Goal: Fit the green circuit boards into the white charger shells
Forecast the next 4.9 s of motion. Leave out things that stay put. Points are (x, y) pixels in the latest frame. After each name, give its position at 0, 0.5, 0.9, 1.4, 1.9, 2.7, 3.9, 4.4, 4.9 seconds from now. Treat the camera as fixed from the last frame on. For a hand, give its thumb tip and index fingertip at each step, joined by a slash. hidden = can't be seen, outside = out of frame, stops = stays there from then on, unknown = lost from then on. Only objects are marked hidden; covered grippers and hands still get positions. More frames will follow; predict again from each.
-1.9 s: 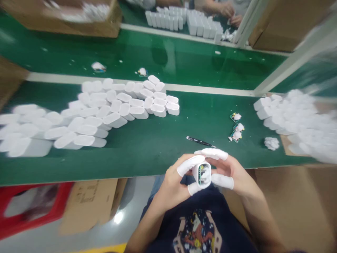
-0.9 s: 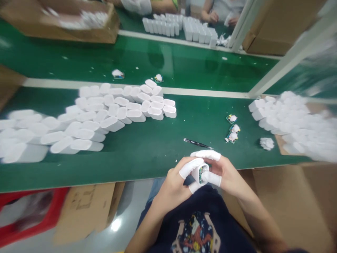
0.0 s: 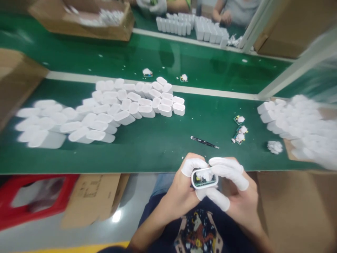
white charger shell: (204, 179) (178, 159) (183, 161) (190, 169) (194, 176) (186, 159) (192, 148) (198, 157) (197, 148)
green circuit board: (204, 178) (180, 158) (186, 162) (192, 169) (195, 176) (187, 162) (193, 149) (199, 159) (199, 153)
black tweezers: (202, 140) (199, 139) (237, 135) (241, 166) (235, 165) (237, 94) hidden (243, 163) hidden
left hand: (219, 183)/(209, 174) (189, 159)/(183, 153) (196, 165)/(189, 154) (201, 172)/(196, 160) (203, 180)/(199, 166) (192, 162)/(195, 157) (202, 154)/(197, 138) (207, 162)/(205, 147) (201, 160)/(194, 137)
right hand: (202, 187)/(208, 169) (204, 143)/(199, 140) (228, 138)/(228, 123) (233, 161)/(238, 162) (228, 162)/(231, 164) (233, 96)/(231, 93) unknown

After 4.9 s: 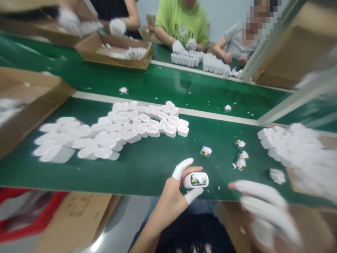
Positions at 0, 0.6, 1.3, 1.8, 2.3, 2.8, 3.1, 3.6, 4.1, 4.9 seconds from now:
white charger shell: (196, 181) (219, 98) (216, 97) stops
green circuit board: (198, 180) (218, 103) hidden hidden hidden hidden hidden hidden hidden hidden
green circuit board: (206, 151) (206, 151) (206, 151) (205, 153) (203, 145) (192, 137) (189, 138) (191, 142) stops
white charger shell: (183, 131) (185, 131) (185, 135) (191, 139) (188, 144) (190, 149) (189, 151) (191, 145) stops
left hand: (200, 187)/(194, 162) (178, 134)/(186, 135) (189, 140)/(192, 137) (193, 147)/(196, 133) (192, 151)/(192, 133) (195, 161)/(196, 142) (195, 161)/(197, 142) (194, 157)/(196, 140) (193, 158)/(197, 144) (195, 157)/(199, 142)
right hand: (224, 205)/(219, 198) (213, 106)/(216, 103) (211, 140)/(207, 133) (210, 157)/(201, 149) (204, 150)/(200, 146) (191, 158)/(190, 146) (189, 158)/(186, 144) (189, 155)/(190, 137) (185, 157)/(188, 138) (189, 151)/(191, 142)

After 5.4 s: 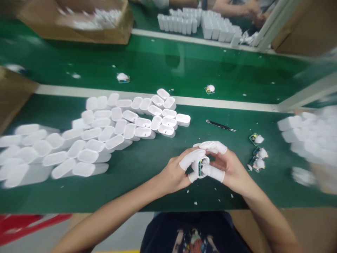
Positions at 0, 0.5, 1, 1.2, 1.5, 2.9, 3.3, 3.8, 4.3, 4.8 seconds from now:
black tweezers: (221, 126) (221, 126) (221, 126) (221, 126) (221, 126) (223, 126) (221, 125) (242, 178) (241, 181) (225, 175)
green circuit board: (203, 167) (201, 166) (203, 167) (203, 167) (202, 165) (194, 155) (197, 153) (192, 165) (191, 166) (196, 174)
white charger shell: (201, 167) (199, 166) (201, 167) (202, 167) (200, 166) (195, 156) (196, 155) (186, 169) (186, 170) (191, 177)
left hand: (200, 168)/(206, 150) (204, 171)/(206, 150) (200, 169)/(207, 151) (201, 171)/(207, 152) (201, 168)/(206, 152) (202, 164)/(199, 151) (204, 162)/(196, 150) (201, 177)/(189, 159) (200, 176)/(188, 162) (205, 185)/(195, 168)
right hand: (193, 172)/(192, 150) (203, 171)/(201, 148) (194, 171)/(192, 147) (200, 173)/(194, 150) (202, 169)/(196, 147) (227, 134)/(219, 126) (222, 127)/(221, 128) (243, 173)/(248, 171) (241, 172)/(247, 173) (228, 169)/(229, 170)

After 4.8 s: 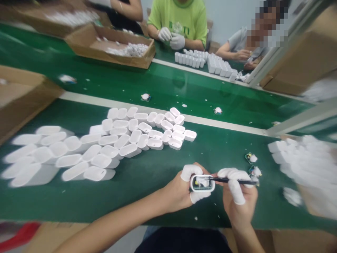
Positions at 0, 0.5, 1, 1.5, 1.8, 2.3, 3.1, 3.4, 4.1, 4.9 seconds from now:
black tweezers: (232, 180) (236, 182) (250, 178) (258, 181) (251, 184) (217, 151) (259, 122) (246, 152) (221, 152) (228, 157)
green circuit board: (203, 183) (202, 183) (201, 180) (200, 177) hidden hidden hidden hidden hidden hidden
white charger shell: (203, 183) (202, 183) (203, 181) (202, 180) (203, 186) (217, 187) (241, 113) (261, 121) stops
green circuit board: (218, 110) (218, 110) (218, 110) (218, 110) (218, 110) (218, 110) (257, 121) (250, 155) (219, 171) (237, 182)
white charger shell: (190, 135) (190, 135) (190, 135) (190, 135) (190, 135) (190, 135) (190, 135) (189, 134) (204, 163) (207, 179)
left hand: (211, 194)/(203, 178) (208, 194)/(199, 177) (209, 190)/(207, 177) (207, 183)/(206, 176) (200, 182)/(199, 183) (201, 177)/(204, 177) (233, 118)/(231, 112) (193, 139)/(196, 134) (204, 167)/(204, 161) (210, 191)/(210, 169)
right hand: (231, 179)/(231, 181) (236, 179)/(238, 178) (253, 177)/(252, 176) (257, 177)/(255, 177) (241, 182)/(234, 179) (222, 154)/(220, 152) (251, 124)/(253, 122) (243, 153)/(239, 152) (229, 156)/(220, 152) (245, 186)/(249, 174)

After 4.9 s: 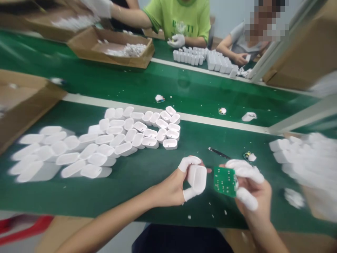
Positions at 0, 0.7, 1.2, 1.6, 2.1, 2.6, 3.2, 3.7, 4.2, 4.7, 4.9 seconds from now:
green circuit board: (225, 181) (195, 196) (195, 198) (194, 202) (193, 189) (194, 194) (193, 189) (205, 199) (196, 199) (195, 191) (197, 189)
white charger shell: (197, 179) (192, 189) (193, 190) (192, 191) (194, 188) (194, 191) (193, 187) (195, 189) (193, 190) (195, 189) (196, 189)
left hand: (201, 190)/(200, 168) (198, 206)/(204, 178) (197, 205)/(202, 179) (198, 207)/(202, 181) (198, 200)/(206, 175) (201, 210)/(209, 181) (200, 203)/(205, 178) (204, 205)/(204, 181) (198, 206)/(202, 182) (197, 200)/(202, 179) (197, 200)/(204, 181)
right hand: (233, 186)/(237, 174) (198, 208)/(196, 193) (193, 213)/(197, 192) (196, 217)/(197, 197) (190, 198)/(193, 187) (191, 206)/(196, 192) (190, 203)/(189, 185) (211, 214)/(213, 195) (200, 211)/(199, 195) (190, 200)/(196, 175) (187, 199)/(194, 166)

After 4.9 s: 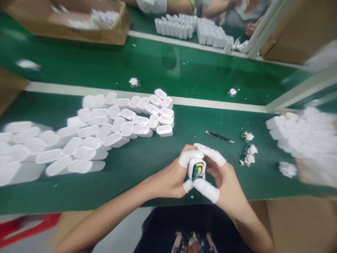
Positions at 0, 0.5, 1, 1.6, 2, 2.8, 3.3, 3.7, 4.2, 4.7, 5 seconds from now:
green circuit board: (197, 171) (198, 170) (198, 166) (199, 168) (200, 170) (202, 168) (202, 169) (205, 166) (247, 92) hidden hidden
white charger shell: (197, 170) (197, 170) (196, 166) (197, 168) (197, 170) (199, 166) (199, 168) (203, 167) (248, 92) (264, 92) (264, 92)
white charger shell: (164, 130) (164, 130) (164, 130) (164, 130) (164, 130) (164, 130) (164, 130) (164, 130) (170, 139) (181, 147) (186, 148)
green circuit board: (134, 82) (134, 82) (134, 82) (134, 82) (134, 82) (134, 82) (134, 82) (134, 82) (134, 82) (134, 82) (259, 81)
left hand: (199, 181)/(205, 162) (200, 176)/(204, 160) (195, 168)/(203, 152) (193, 166)/(199, 153) (193, 169)/(199, 156) (194, 166)/(205, 157) (196, 167)/(207, 157) (198, 167)/(210, 156) (162, 134)/(171, 135) (176, 146)/(181, 147) (184, 150)/(187, 137)
right hand: (188, 181)/(193, 149) (204, 171)/(199, 159) (205, 168)/(193, 164) (207, 165)/(195, 167) (207, 165)/(199, 170) (209, 165)/(203, 176) (207, 165)/(202, 174) (211, 165)/(201, 164) (233, 93)/(236, 90) (220, 101)/(221, 95) (225, 102)/(227, 96)

